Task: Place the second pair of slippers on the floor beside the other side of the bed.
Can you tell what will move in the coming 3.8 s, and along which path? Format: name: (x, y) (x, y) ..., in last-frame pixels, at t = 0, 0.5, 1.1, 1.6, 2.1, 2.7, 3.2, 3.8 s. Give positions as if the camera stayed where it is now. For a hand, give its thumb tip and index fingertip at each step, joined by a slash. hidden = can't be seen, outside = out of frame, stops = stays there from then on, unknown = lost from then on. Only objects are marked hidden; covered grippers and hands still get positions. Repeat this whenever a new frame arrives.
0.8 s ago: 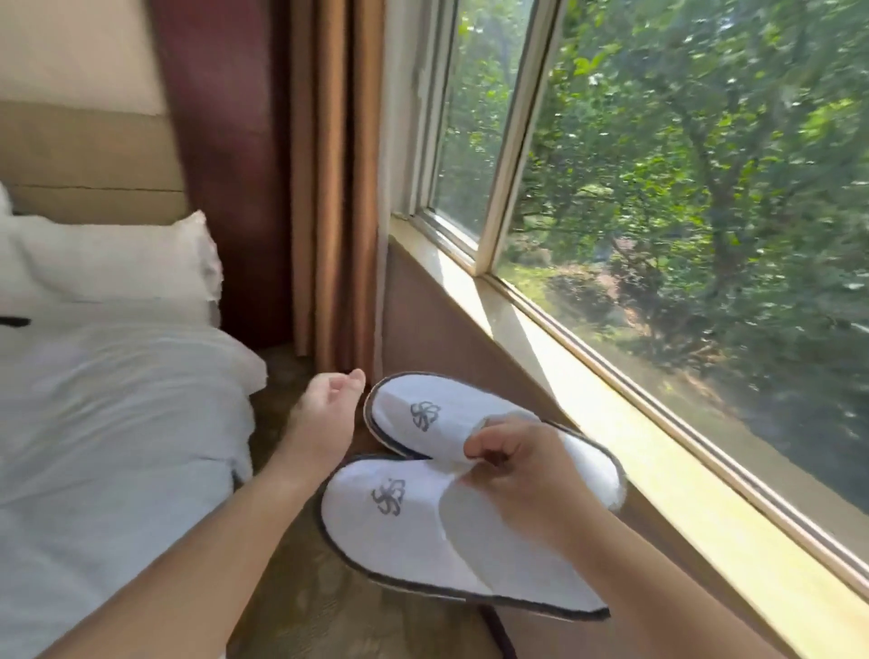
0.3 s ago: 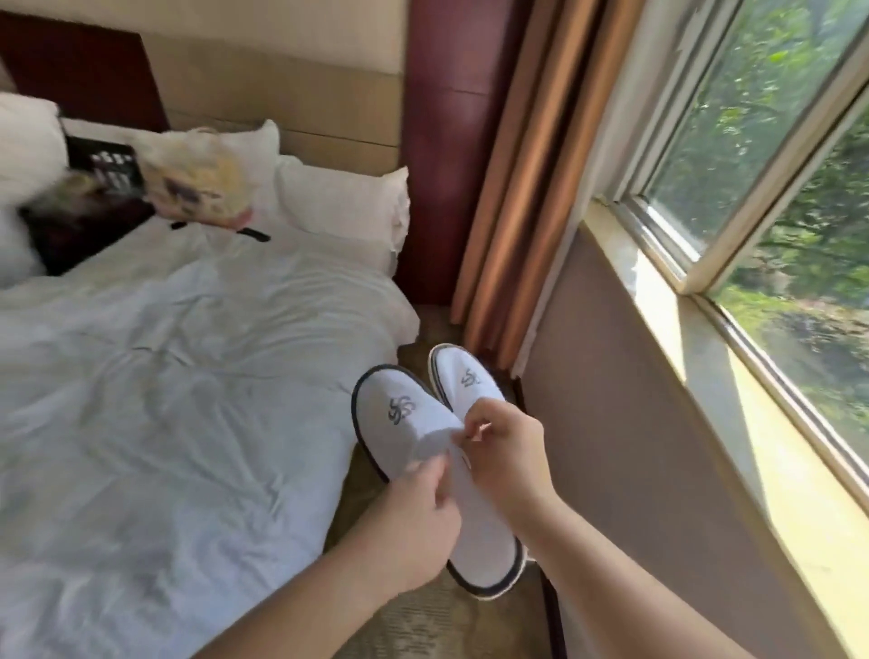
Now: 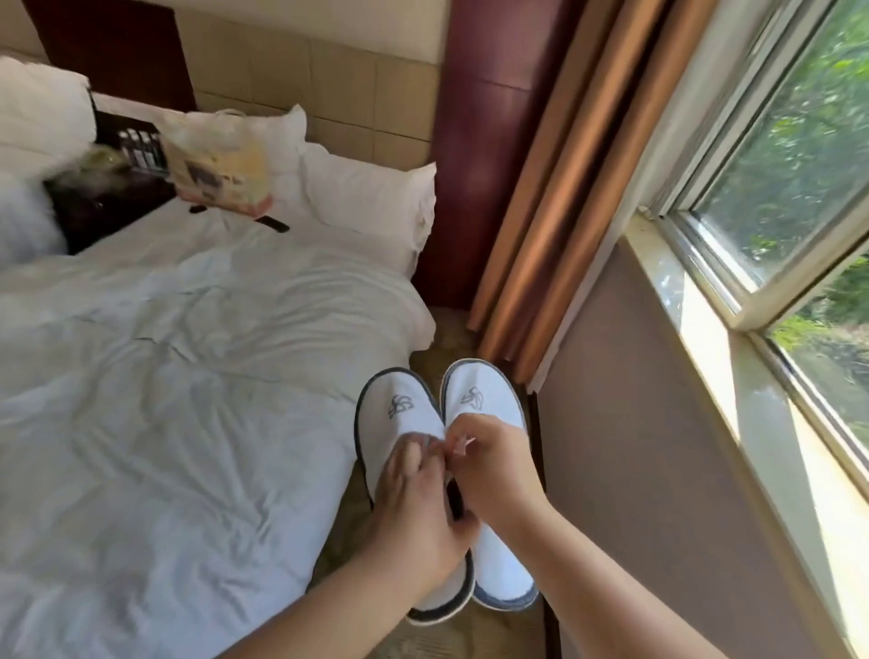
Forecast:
pair of white slippers: (448, 482) (460, 421) (451, 483) (405, 555) (379, 575) (372, 580) stops
left hand: (478, 504)/(457, 451) (466, 449)/(454, 413) (448, 476)/(443, 477) (399, 556)/(398, 549) (368, 560)/(375, 557) (362, 571)/(364, 566) (357, 576)/(359, 570) (346, 518)/(331, 538)
right hand: (459, 453)/(449, 458) (456, 412)/(451, 409) (455, 474)/(453, 466) (404, 550)/(397, 544) (391, 566)/(376, 564) (381, 578)/(369, 566) (377, 584)/(362, 581) (394, 530)/(398, 536)

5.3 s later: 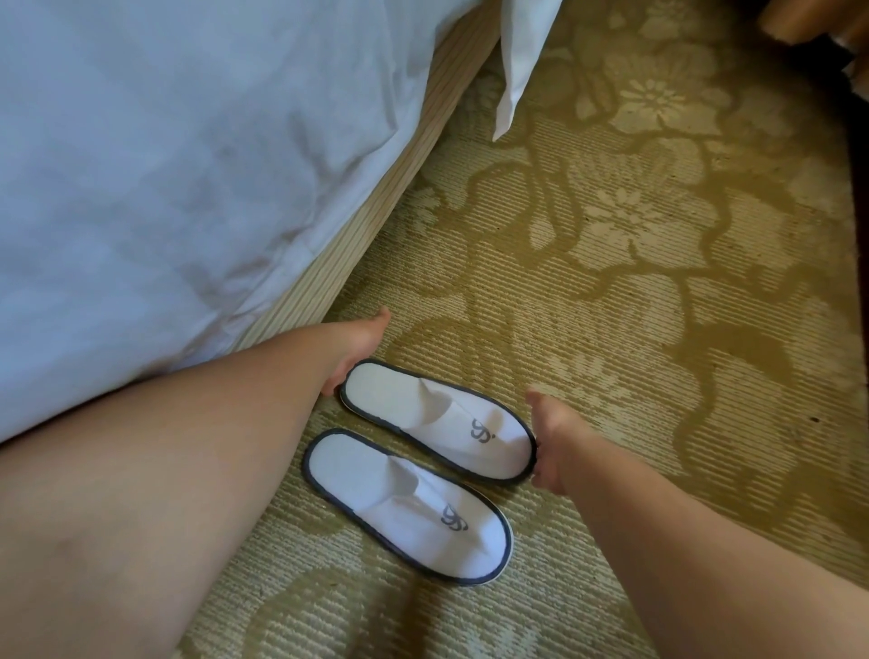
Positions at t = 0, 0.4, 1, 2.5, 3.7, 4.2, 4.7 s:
left hand: (393, 303)/(359, 340) (390, 304)/(349, 342) (368, 350)/(322, 392) (365, 361)/(316, 410) (362, 348)/(323, 386) stops
right hand: (526, 389)/(530, 430) (528, 391)/(534, 427) (532, 436)/(531, 475) (517, 447)/(512, 491) (520, 441)/(513, 483) (525, 446)/(513, 482) (525, 447)/(516, 494)

